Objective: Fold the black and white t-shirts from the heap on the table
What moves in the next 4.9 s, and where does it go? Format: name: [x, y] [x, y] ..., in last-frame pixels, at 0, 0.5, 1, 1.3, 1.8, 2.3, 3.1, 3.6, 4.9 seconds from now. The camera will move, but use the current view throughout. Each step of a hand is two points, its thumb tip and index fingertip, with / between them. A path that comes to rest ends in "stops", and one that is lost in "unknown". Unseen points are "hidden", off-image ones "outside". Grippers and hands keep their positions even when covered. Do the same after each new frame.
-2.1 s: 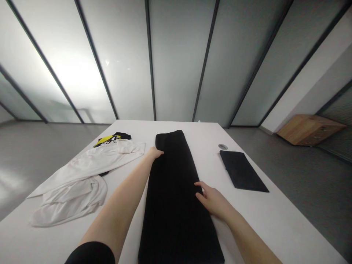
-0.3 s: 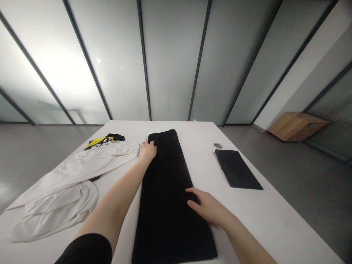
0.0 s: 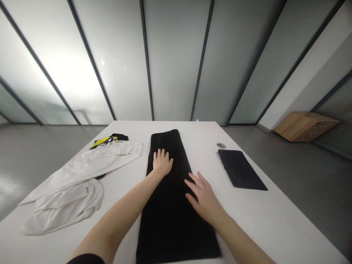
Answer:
left hand: [171, 158]/[168, 151] [165, 184]/[164, 170] [152, 193]/[154, 177] [169, 173]/[170, 164] [171, 215]/[169, 189] outside/[165, 208] [167, 192]/[165, 177] outside/[150, 252] [147, 253]/[147, 239]
right hand: [188, 195]/[183, 182] [189, 195]/[187, 182] [192, 190]/[183, 180] [172, 175]/[166, 167] [189, 190]/[187, 177] [185, 262]/[176, 208] [175, 196]/[175, 180] [201, 213]/[195, 205] [201, 238]/[197, 231]

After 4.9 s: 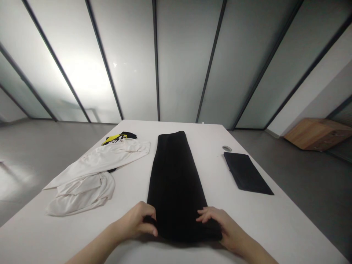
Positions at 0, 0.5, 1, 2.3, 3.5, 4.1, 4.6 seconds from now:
plain black garment: [177, 188] [176, 196] [176, 200] [177, 194] stops
left hand: [158, 237]/[155, 228] [164, 213]/[150, 243] [175, 170]/[172, 161] [159, 150]/[162, 149] [163, 149]/[165, 151] [161, 148]/[162, 149] [165, 151]/[164, 151]
right hand: [206, 231]/[202, 225] [204, 214]/[205, 239] [177, 176]/[178, 165] unknown

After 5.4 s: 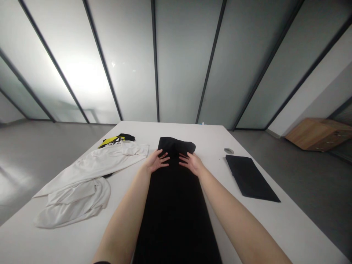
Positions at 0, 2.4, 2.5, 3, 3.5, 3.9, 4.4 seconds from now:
plain black garment: [175, 198] [175, 173] [176, 171] [175, 176] [172, 181] stops
left hand: [163, 149]/[163, 150] [165, 160]/[157, 153] [163, 157]/[156, 152] [157, 176]/[155, 170] [152, 189]/[152, 182] [155, 197]/[156, 189] [168, 198]/[172, 188]
right hand: [186, 153]/[186, 151] [188, 164]/[186, 158] [188, 161]/[187, 156] [193, 186]/[191, 181] [194, 198]/[188, 192] [192, 197]/[189, 193] [190, 191]/[182, 182]

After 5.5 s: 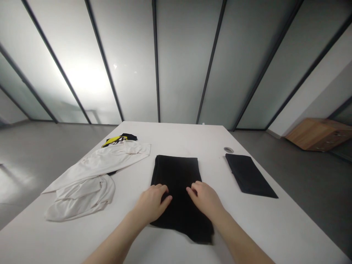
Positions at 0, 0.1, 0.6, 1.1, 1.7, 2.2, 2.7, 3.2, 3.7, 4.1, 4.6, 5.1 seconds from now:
plain black garment: [178, 195] [177, 195] [176, 196] [178, 200] [178, 196] [175, 196] [177, 196] [178, 196] [178, 196] [177, 195] [177, 205] [177, 204]
left hand: [169, 196]/[168, 195] [165, 191]/[163, 188] [172, 202]/[172, 184] [174, 172]/[177, 164] [169, 161]/[164, 155] [159, 170]/[154, 160] [174, 188]/[171, 174] [172, 187]/[175, 178] [170, 188]/[165, 174] [157, 173]/[152, 167] [158, 177]/[162, 179] [154, 169]/[160, 174]
right hand: [188, 187]/[192, 196] [185, 189]/[185, 190] [181, 197]/[180, 184] [178, 169]/[175, 163] [184, 164]/[188, 157] [188, 176]/[192, 166] [179, 193]/[181, 178] [184, 189]/[185, 175] [183, 187]/[187, 177] [197, 175]/[199, 169] [200, 187]/[190, 176] [198, 184]/[192, 183]

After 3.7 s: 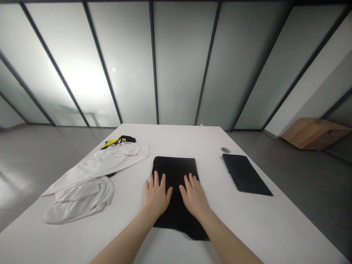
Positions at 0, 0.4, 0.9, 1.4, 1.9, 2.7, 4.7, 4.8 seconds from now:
plain black garment: [177, 196] [176, 195] [176, 205] [175, 204] [165, 190] [178, 184] [254, 184] [253, 183]
left hand: [169, 188]/[164, 175] [156, 174]/[151, 168] [157, 177]/[160, 180] [152, 170]/[158, 175] [149, 170]/[147, 164] [147, 174]/[144, 166] [162, 175]/[161, 176] [163, 176]/[162, 178]
right hand: [181, 187]/[185, 177] [194, 175]/[197, 170] [198, 186]/[188, 176] [195, 184]/[190, 182] [190, 184]/[187, 180] [200, 180]/[205, 172] [268, 194]/[319, 196] [258, 187]/[285, 177]

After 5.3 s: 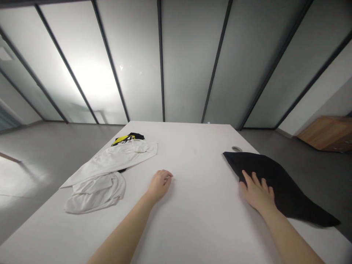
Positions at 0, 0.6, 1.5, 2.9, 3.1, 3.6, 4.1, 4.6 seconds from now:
white t-shirt: [115, 158] [115, 158] [115, 158] [156, 175] [158, 176] [162, 177] [174, 182] [170, 178]
left hand: [170, 179]/[173, 179] [160, 175]/[160, 169] [140, 169]/[137, 163] [187, 198]/[190, 190] [188, 204]/[191, 184] [185, 202]/[185, 185] unknown
right hand: [243, 181]/[245, 172] [214, 181]/[216, 172] [215, 184]/[214, 175] [195, 198]/[191, 184] [199, 189]/[197, 190] [202, 199]/[191, 195] [213, 179]/[210, 179] [207, 191]/[196, 178]

